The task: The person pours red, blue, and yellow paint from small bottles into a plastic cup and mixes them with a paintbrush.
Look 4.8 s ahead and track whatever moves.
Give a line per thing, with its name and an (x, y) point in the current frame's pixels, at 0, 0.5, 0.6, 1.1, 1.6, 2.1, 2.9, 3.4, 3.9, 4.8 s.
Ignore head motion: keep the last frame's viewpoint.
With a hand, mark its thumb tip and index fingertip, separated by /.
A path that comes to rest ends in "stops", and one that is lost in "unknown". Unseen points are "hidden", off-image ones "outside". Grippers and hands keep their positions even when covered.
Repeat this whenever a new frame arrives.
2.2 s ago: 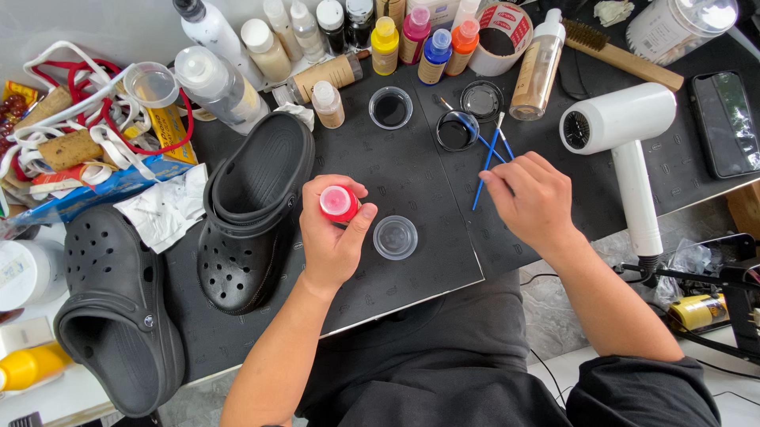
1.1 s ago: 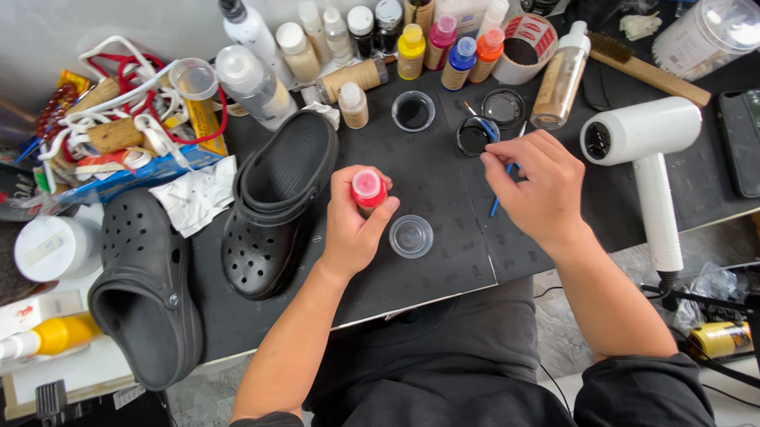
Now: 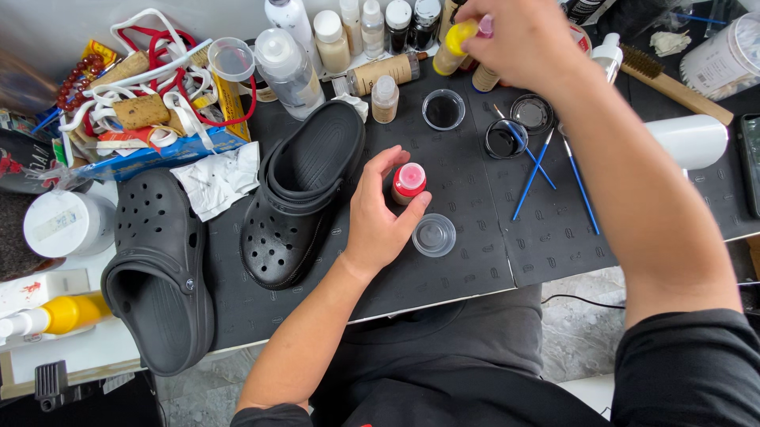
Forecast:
yellow paint bottle: (454, 49) (454, 162) (461, 164) stops
blue paint bottle: (484, 78) (484, 78) (484, 78) (504, 64) (461, 176) (418, 241) (431, 262) (433, 271) (437, 279) (440, 247)
left hand: (427, 197)/(398, 148) (426, 195)/(407, 154) (426, 195)/(404, 152) (431, 215)/(406, 170) (432, 209)/(425, 181) (442, 257)/(432, 214) (459, 279)/(457, 239) (456, 300)/(465, 263) (453, 314)/(467, 290) (474, 263)/(472, 221)
right hand: (465, 42)/(461, 19) (464, 169)/(453, 146) (474, 174)/(463, 133) (517, 69)/(518, 45) (480, 191)/(501, 174) (443, 257)/(457, 238) (460, 276)/(477, 253) (463, 289)/(486, 266) (480, 307)/(493, 289) (488, 242)/(491, 230)

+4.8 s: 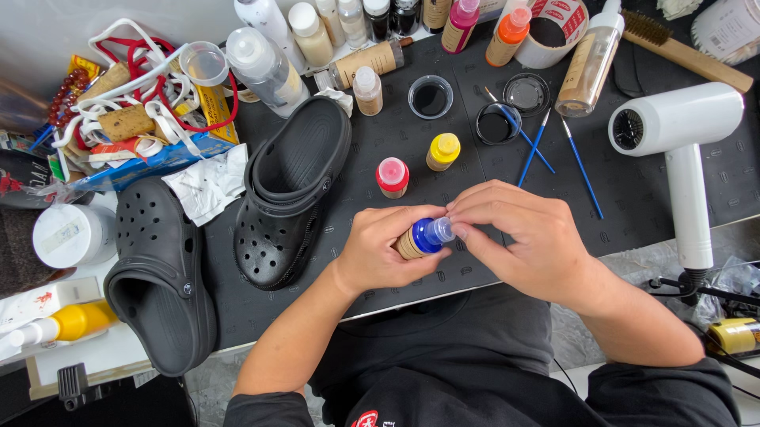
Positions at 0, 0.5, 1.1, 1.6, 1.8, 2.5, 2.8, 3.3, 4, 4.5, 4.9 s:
blue paint bottle: (422, 237) (414, 243) (410, 237) (406, 233) (405, 224) (414, 224) (415, 231) (406, 216) (383, 208) (367, 201) (411, 219)
clear plastic seal scrap: hidden hidden (434, 232) (491, 89) (484, 87) (464, 81) stops
clear plastic seal scrap: hidden hidden hidden hidden hidden hidden hidden hidden (435, 163) (464, 114) (483, 82)
left hand: (448, 252)/(442, 210) (413, 275)/(425, 234) (432, 259)/(423, 228) (395, 232)/(428, 214) (400, 217)/(419, 197) (432, 228)/(420, 201) (433, 243)/(421, 216) (417, 233)/(418, 191) (365, 212)/(380, 166) (380, 216)/(364, 171) (430, 228)/(395, 182)
right hand: (457, 230)/(458, 218) (452, 232)/(458, 222) (449, 222)/(454, 219) (509, 88)/(507, 82) (499, 63)/(493, 52) (439, 225)/(441, 204) (445, 243)/(455, 227) (425, 224)/(427, 221) (446, 183)/(468, 161) (476, 82)/(477, 68) (417, 222)/(408, 188)

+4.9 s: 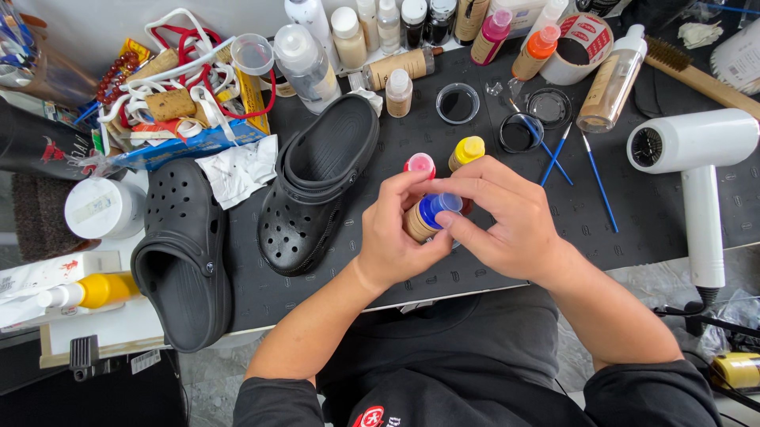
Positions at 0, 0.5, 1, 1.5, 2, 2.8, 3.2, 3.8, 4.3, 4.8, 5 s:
blue paint bottle: (432, 215) (439, 231) (473, 215) (486, 195) stops
crumpled white tissue: (239, 170) (239, 170) (239, 170) (239, 170) (239, 170) (244, 173) (236, 203) (407, 291) (469, 293) (542, 249) (549, 219)
left hand: (452, 222)/(422, 174) (468, 239)/(444, 211) (452, 237)/(422, 190) (418, 212)/(396, 175) (397, 204)/(377, 170) (245, 197)/(238, 172) (219, 216)/(205, 204) (403, 313)/(369, 263) (463, 276)/(465, 272) (463, 256)/(462, 238) (427, 223)/(422, 204)
right hand: (442, 214)/(436, 179) (473, 199)/(452, 196) (520, 181)/(493, 187) (530, 163)/(501, 171) (588, 134)/(556, 140) (541, 163)/(527, 170) (458, 251)/(449, 240) (428, 280)/(419, 273) (475, 275)/(458, 281) (570, 221)/(558, 240) (567, 211)/(572, 205)

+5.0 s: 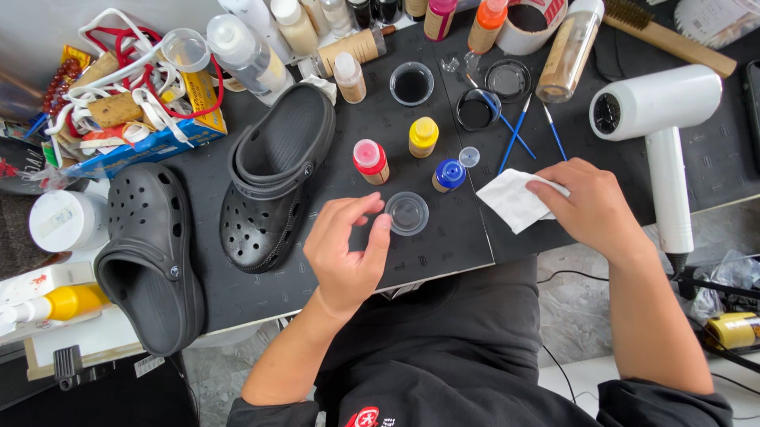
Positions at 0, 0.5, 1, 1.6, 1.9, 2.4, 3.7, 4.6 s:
yellow paint bottle: (423, 136) (423, 136) (434, 148) (419, 248) (438, 271) (474, 279) (446, 287) (462, 286)
crumpled white tissue: (518, 198) (525, 204) (525, 204) (525, 204) (525, 204) (525, 204) (516, 208) (493, 276)
left hand: (383, 214)/(375, 196) (393, 176)/(347, 120) (395, 200)/(359, 183) (435, 259)/(408, 225) (460, 288)/(429, 257) (506, 301)/(478, 264) (473, 300)/(459, 258) (484, 295)/(470, 263)
right hand: (535, 189)/(541, 182) (445, 148)/(437, 108) (436, 152)/(428, 123) (430, 258)/(414, 233) (450, 280)/(442, 256) (497, 285)/(489, 262) (526, 210)/(528, 194) (502, 273)/(493, 260)

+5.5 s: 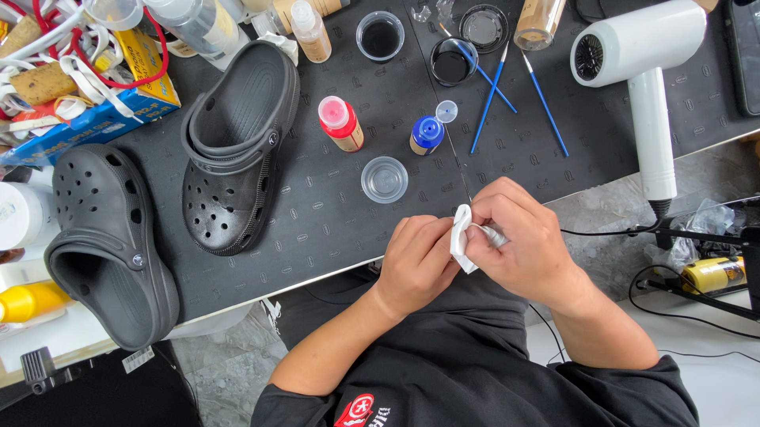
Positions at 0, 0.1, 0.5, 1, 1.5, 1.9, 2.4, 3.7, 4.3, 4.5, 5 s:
yellow paint bottle: (455, 250) (457, 252) (444, 251) (429, 242) (436, 234) (425, 231) (425, 236) (421, 221) (380, 232) (348, 228) (307, 179)
crumpled white tissue: (464, 238) (480, 236) (498, 224) (485, 228) (464, 245) (487, 241) (473, 240) (482, 231) (502, 174) (515, 147) (511, 134)
left hand: (467, 250)/(463, 222) (467, 257)/(463, 223) (471, 266)/(455, 219) (459, 256)/(440, 211) (452, 245)/(436, 203) (451, 251)/(430, 197) (433, 262)/(431, 200) (436, 247)/(413, 207) (400, 253)/(371, 218) (369, 246)/(338, 214) (323, 189)/(263, 153)
right hand: (472, 228)/(477, 220) (477, 225)/(476, 220) (496, 208)/(479, 216) (486, 218)/(482, 201) (471, 234)/(466, 220) (488, 230)/(492, 219) (473, 228)/(478, 210) (477, 223)/(471, 222) (510, 154)/(509, 146) (524, 134)/(525, 125) (426, 150)/(427, 120)

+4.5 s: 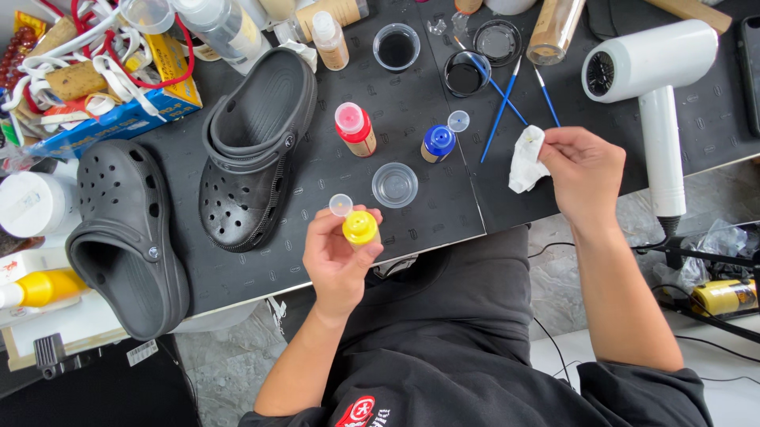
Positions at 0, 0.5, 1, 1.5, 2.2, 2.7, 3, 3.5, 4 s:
red paint bottle: (354, 128) (354, 128) (366, 116) (397, 197) (385, 232) (372, 254) (385, 248) (394, 245) (470, 244)
yellow paint bottle: (360, 229) (325, 178) (334, 171) stops
left hand: (380, 247)/(351, 215) (337, 189)/(283, 151) (347, 184)/(292, 146) (418, 202)/(385, 169) (405, 230)/(377, 211) (401, 251)/(374, 227) (404, 248)/(378, 223) (413, 256)/(388, 225) (451, 274)/(424, 210)
right hand: (537, 147)/(538, 138) (441, 156)/(445, 127) (349, 119)/(354, 82) (382, 191)/(368, 152) (466, 151)/(394, 158) (547, 159)/(552, 149) (518, 176)/(526, 178) (530, 183)/(534, 172) (448, 252)/(452, 216)

